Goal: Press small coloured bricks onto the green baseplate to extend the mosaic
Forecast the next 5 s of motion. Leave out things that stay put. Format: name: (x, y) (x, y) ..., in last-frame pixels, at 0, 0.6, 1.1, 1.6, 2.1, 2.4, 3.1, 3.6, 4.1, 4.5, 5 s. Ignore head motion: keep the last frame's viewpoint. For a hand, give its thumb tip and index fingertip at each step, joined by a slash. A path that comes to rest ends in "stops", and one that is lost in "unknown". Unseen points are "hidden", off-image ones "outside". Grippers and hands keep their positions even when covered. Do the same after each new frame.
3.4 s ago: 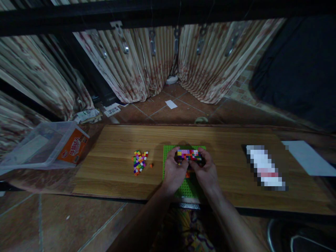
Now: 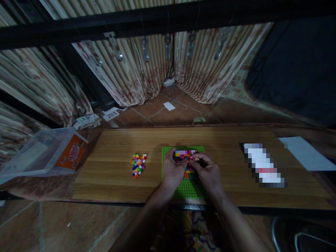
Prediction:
small red-orange brick: (135, 176) (135, 176) (135, 176) hidden hidden hidden (171, 187) (175, 180) (172, 177) stops
small dark blue brick: hidden hidden hidden hidden hidden hidden (176, 183) (194, 178) (199, 162) (190, 162) (190, 161)
right hand: (192, 160)/(192, 157) (191, 160)/(192, 158) (190, 160)/(192, 158) (197, 165)/(197, 162) (198, 168)/(197, 165) (200, 169)/(199, 166) (177, 186)/(175, 185) (197, 179)/(194, 178) (202, 166)/(199, 163) (193, 163)/(189, 163) (193, 163)/(188, 163)

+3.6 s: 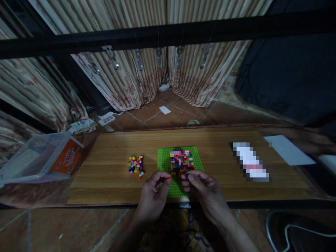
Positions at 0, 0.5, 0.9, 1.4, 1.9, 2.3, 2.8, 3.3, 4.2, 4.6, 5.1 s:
small red-orange brick: (170, 178) (167, 176) (167, 173) (166, 174) (166, 174) (166, 174) (166, 173) (166, 176) (186, 184) stops
small dark blue brick: (187, 176) (192, 161) (184, 161) (184, 160) (188, 163) hidden hidden hidden hidden hidden hidden
left hand: (171, 180)/(172, 179) (168, 177)/(168, 176) (168, 175)/(168, 175) (167, 176)/(167, 176) (166, 175)/(166, 175) (166, 175)/(166, 175) (166, 175)/(167, 175) (168, 177)/(168, 176) (186, 184)/(183, 180) (185, 184)/(182, 179) (186, 181)/(182, 179)
right hand: (190, 176)/(187, 175) (194, 164)/(192, 162) (186, 162)/(183, 163) (187, 163)/(183, 162) (191, 162)/(194, 155) (187, 161)/(193, 153) (185, 160)/(191, 152) (195, 160)/(197, 154) (187, 188)/(184, 186) (188, 187)/(184, 186) (188, 185)/(184, 184)

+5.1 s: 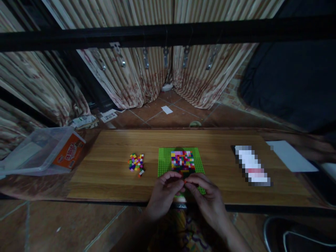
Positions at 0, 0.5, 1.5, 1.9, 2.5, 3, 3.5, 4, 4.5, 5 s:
small red-orange brick: (185, 182) (192, 168) (189, 162) (188, 161) hidden hidden hidden hidden hidden hidden
left hand: (186, 181)/(183, 179) (173, 175)/(170, 173) (174, 181)/(173, 173) (174, 181)/(173, 174) (173, 166)/(170, 158) (189, 156)/(188, 154) (187, 150)/(186, 155) (198, 146)/(192, 149) (197, 143)/(195, 143) (138, 174)/(139, 167)
right hand: (188, 185)/(184, 184) (194, 170)/(193, 169) (188, 161)/(190, 158) (186, 161)/(190, 156) (196, 160)/(198, 152) (193, 156)/(192, 154) (196, 154)/(191, 155) (198, 157)/(192, 158) (198, 159)/(193, 159) (199, 162)/(197, 160)

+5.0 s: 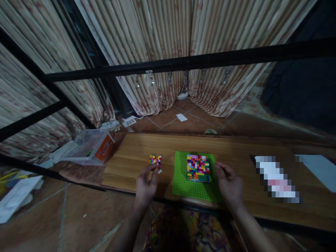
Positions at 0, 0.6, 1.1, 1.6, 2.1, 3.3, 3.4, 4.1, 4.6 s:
small green brick: hidden (159, 171) (167, 172) hidden hidden hidden hidden hidden hidden
small white brick: hidden hidden (158, 171) (190, 184) (211, 178) (203, 165) (204, 165) (205, 165) hidden
left hand: (157, 170)/(159, 165) (157, 176)/(159, 173) (160, 172)/(161, 167) (190, 182)/(190, 189) (193, 178)/(194, 183) (178, 171)/(179, 170) stops
right hand: (214, 166)/(211, 164) (162, 172)/(159, 171) (171, 173)/(167, 174) (193, 187)/(188, 187) (213, 180)/(211, 181) (205, 166)/(205, 164) (205, 165)/(205, 164) (205, 164)/(208, 160) (204, 164)/(207, 160)

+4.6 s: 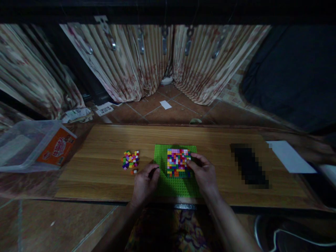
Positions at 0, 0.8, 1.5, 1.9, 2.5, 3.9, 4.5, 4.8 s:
left hand: (158, 171)/(160, 168) (157, 172)/(159, 167) (160, 173)/(160, 171) (162, 174)/(161, 176) (167, 181)/(164, 186) (168, 183)/(166, 187) stops
right hand: (187, 160)/(190, 155) (197, 165)/(198, 161) (171, 187)/(164, 183) (170, 185)/(164, 180) (169, 185)/(163, 179) (169, 186)/(166, 186) stops

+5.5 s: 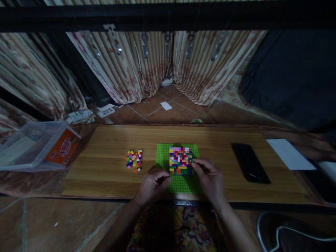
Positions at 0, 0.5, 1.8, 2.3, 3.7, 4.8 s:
small white brick: (139, 169) (139, 169) (139, 169) (139, 169) (138, 171) (166, 181)
left hand: (170, 178)/(170, 183) (170, 178)/(170, 183) (170, 179)/(170, 182) (169, 179)/(170, 182) (138, 177)/(138, 175) (165, 184)/(168, 182)
right hand: (194, 164)/(192, 161) (191, 161)/(190, 158) (190, 157)/(192, 153) (193, 156)/(193, 154) (197, 157)/(196, 156) (181, 185)/(176, 178)

